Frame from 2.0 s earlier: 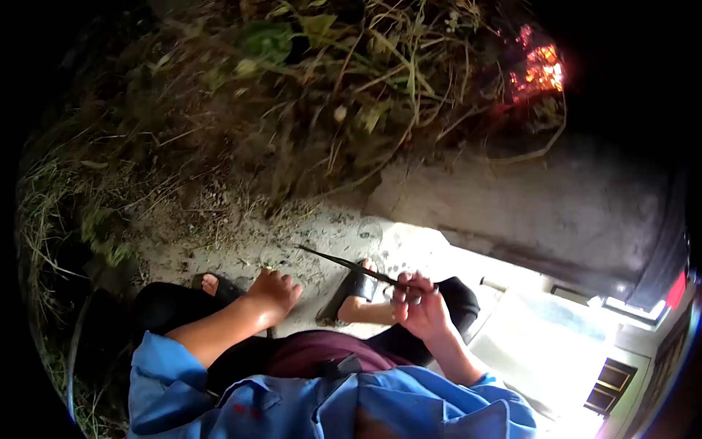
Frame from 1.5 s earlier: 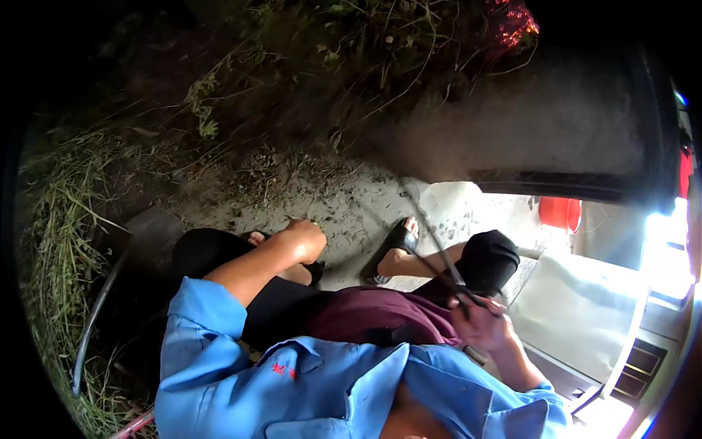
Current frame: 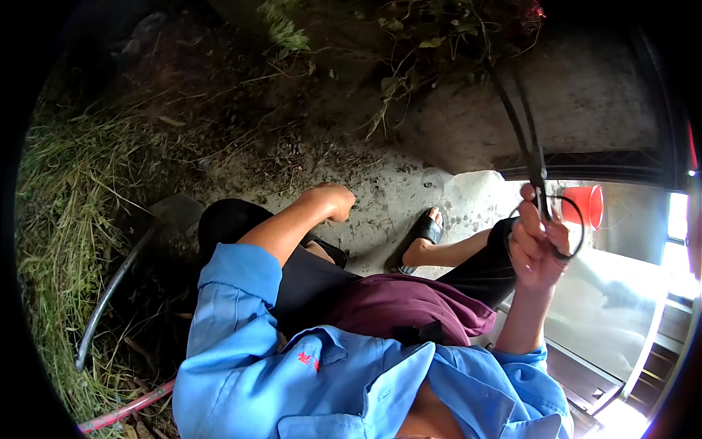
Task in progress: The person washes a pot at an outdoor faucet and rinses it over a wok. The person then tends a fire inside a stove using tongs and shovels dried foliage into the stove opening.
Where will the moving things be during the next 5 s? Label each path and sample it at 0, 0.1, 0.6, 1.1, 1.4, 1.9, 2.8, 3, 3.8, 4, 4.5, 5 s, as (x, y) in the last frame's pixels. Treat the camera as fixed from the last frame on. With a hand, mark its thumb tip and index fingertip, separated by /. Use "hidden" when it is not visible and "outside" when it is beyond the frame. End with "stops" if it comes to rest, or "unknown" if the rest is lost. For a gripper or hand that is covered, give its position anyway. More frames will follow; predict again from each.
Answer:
long metal fire tongs: (531, 154) (514, 132) (479, 78) (493, 59) (490, 46) (492, 115) (487, 66) (468, 82) hidden hidden hidden (483, 173)
bundle of dried foliage: (406, 38) (414, 31) (445, 34) (438, 34) (441, 31) (446, 32) (450, 30) (452, 32) hidden hidden hidden hidden
left hand: (337, 212)/(336, 210) (337, 212)/(337, 209) (343, 206)/(347, 200) (346, 177)/(351, 166) (346, 176)/(355, 165) (345, 182)/(355, 167) (344, 181)/(351, 170) (344, 182)/(352, 169) (347, 178)/(357, 164) (348, 178)/(357, 166) (353, 182)/(364, 168) (345, 193)/(356, 180)
right hand: (551, 220)/(529, 191) (529, 195)/(511, 171) (474, 80)/(468, 88) (495, 63)/(489, 66) (481, 51)/(492, 59) (494, 161)/(478, 159) (483, 85)/(475, 88) (466, 92)/(460, 96) outside/(488, 3) outside outside (510, 271)/(491, 256)

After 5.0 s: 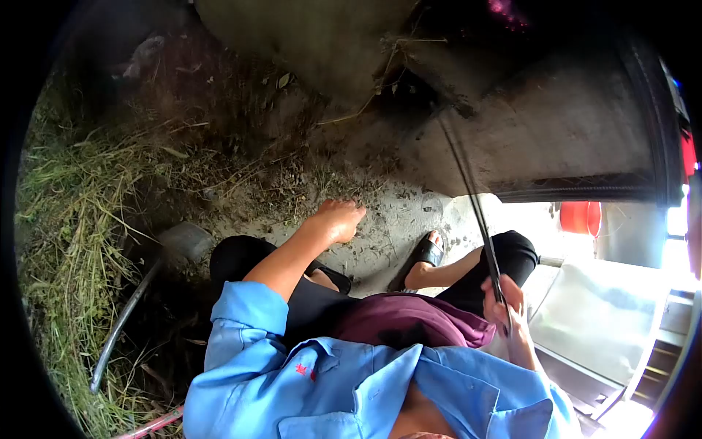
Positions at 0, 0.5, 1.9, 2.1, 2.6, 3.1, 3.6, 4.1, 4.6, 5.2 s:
long metal fire tongs: (477, 209) (454, 187) hidden hidden (493, 70) hidden hidden hidden (510, 30) (519, 84)
left hand: (348, 227)/(358, 213) (348, 229)/(357, 213) (365, 216)/(371, 206) (367, 217)/(375, 206) (360, 224)/(371, 209) (358, 220)/(365, 209) (362, 215)/(369, 204) (353, 214)/(363, 202) (358, 216)/(366, 200) (354, 222)/(359, 209)
right hand: (502, 299)/(486, 284) (470, 248)/(462, 238) outside/(460, 6) (465, 19)/(465, 32) (483, 57)/(475, 55) (496, 6)/(481, 7) (498, 14)/(487, 14) (504, 27)/(500, 31) (509, 26)/(504, 30) (515, 72)/(509, 73)

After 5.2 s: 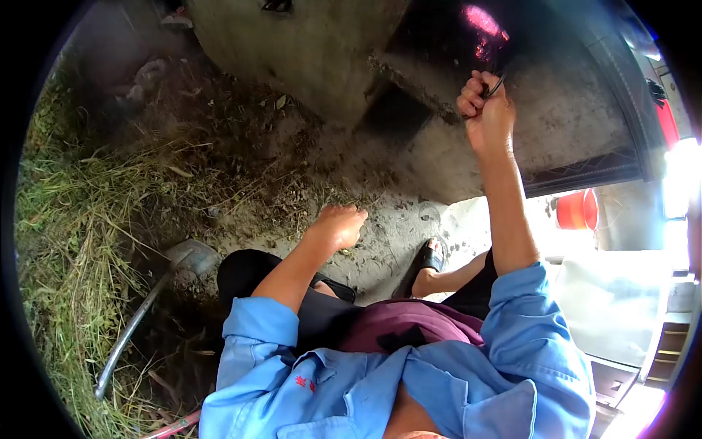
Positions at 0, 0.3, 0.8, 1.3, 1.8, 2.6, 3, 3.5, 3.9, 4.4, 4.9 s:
long metal fire tongs: (493, 83) (464, 54) (467, 44) (469, 35) (470, 27) (456, 39) (465, 54) (484, 62) (477, 94) (476, 100) (475, 106)
left hand: (354, 228)/(358, 217) (356, 235)/(361, 220) (353, 234)/(358, 222) (355, 247)/(361, 235) (355, 242)/(359, 232) (338, 233)/(347, 222) (347, 231)/(354, 217) (345, 232)/(353, 218) (350, 238)/(358, 223) (330, 258)/(333, 243) (322, 265)/(322, 252)
right hand: (488, 73)/(482, 75) (455, 50)/(452, 54) (464, 14)/(458, 18) (463, 19)/(467, 22) (460, 22)/(469, 30) (450, 33)/(448, 39) (462, 48)/(462, 54) (486, 58)/(486, 62) (479, 78)/(477, 82) (461, 29)/(449, 26) (466, 117)/(458, 114)

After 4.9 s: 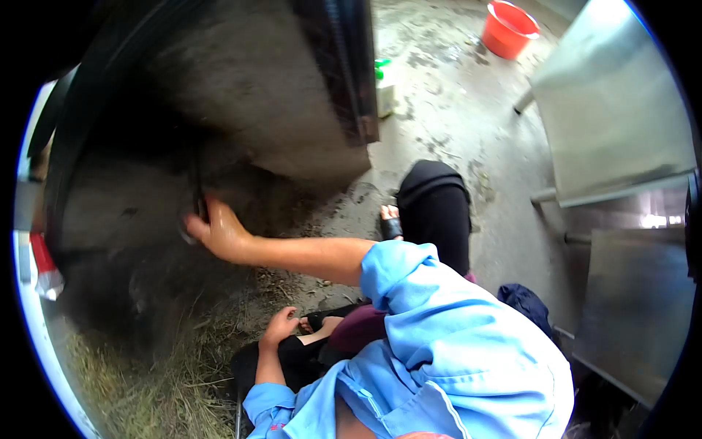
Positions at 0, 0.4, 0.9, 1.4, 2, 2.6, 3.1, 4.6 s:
long metal fire tongs: (199, 187) (275, 260) (334, 252) (330, 245) (334, 248) (336, 246) (338, 244) (332, 250)
left hand: (297, 320)/(294, 309) (297, 328)/(296, 320) (248, 338)/(240, 341) stops
right hand: (191, 218)/(203, 201) (336, 312)/(325, 289) (335, 271)/(347, 280) (330, 264)/(340, 272) (330, 263)/(340, 271) (328, 260)/(343, 270) (329, 258)/(341, 271) (328, 267)/(334, 276)

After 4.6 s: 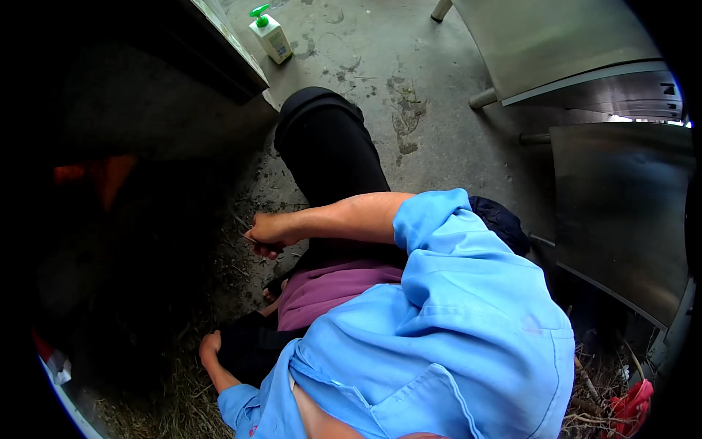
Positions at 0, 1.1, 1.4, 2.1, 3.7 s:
long metal fire tongs: (241, 218) (242, 218) (244, 219) (244, 218) (200, 276)
left hand: (215, 329)/(215, 338) (215, 330)/(214, 337) (215, 329)/(215, 338) (217, 329)/(215, 337) (224, 311)/(219, 300)
right hand: (244, 237)/(252, 245) (249, 239)/(256, 245) (249, 240)/(258, 244) (246, 240)/(258, 246) (189, 259)/(209, 269)

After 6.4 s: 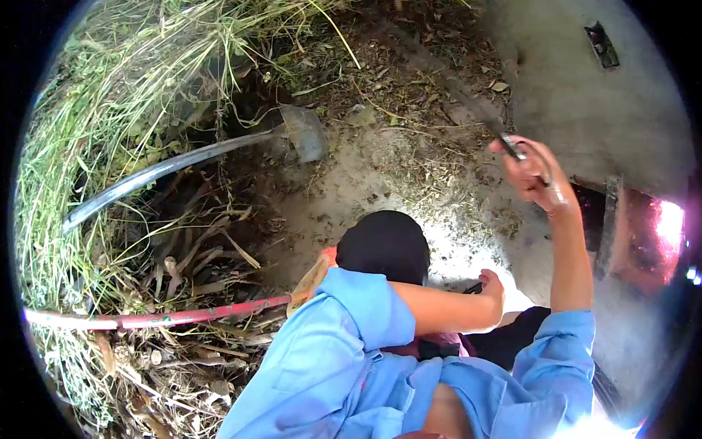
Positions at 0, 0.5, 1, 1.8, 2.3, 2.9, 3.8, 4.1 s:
long metal fire tongs: (466, 101) (320, 75) (466, 115) (488, 130) (452, 92) (509, 218) (601, 302) (639, 247)
right hand: (522, 143)/(492, 144) (344, 77)/(336, 87) (490, 134)/(476, 136) (466, 170)/(467, 154) (452, 138)/(452, 129) (504, 243)/(506, 231) (575, 314)/(582, 310) (638, 239)/(635, 239)

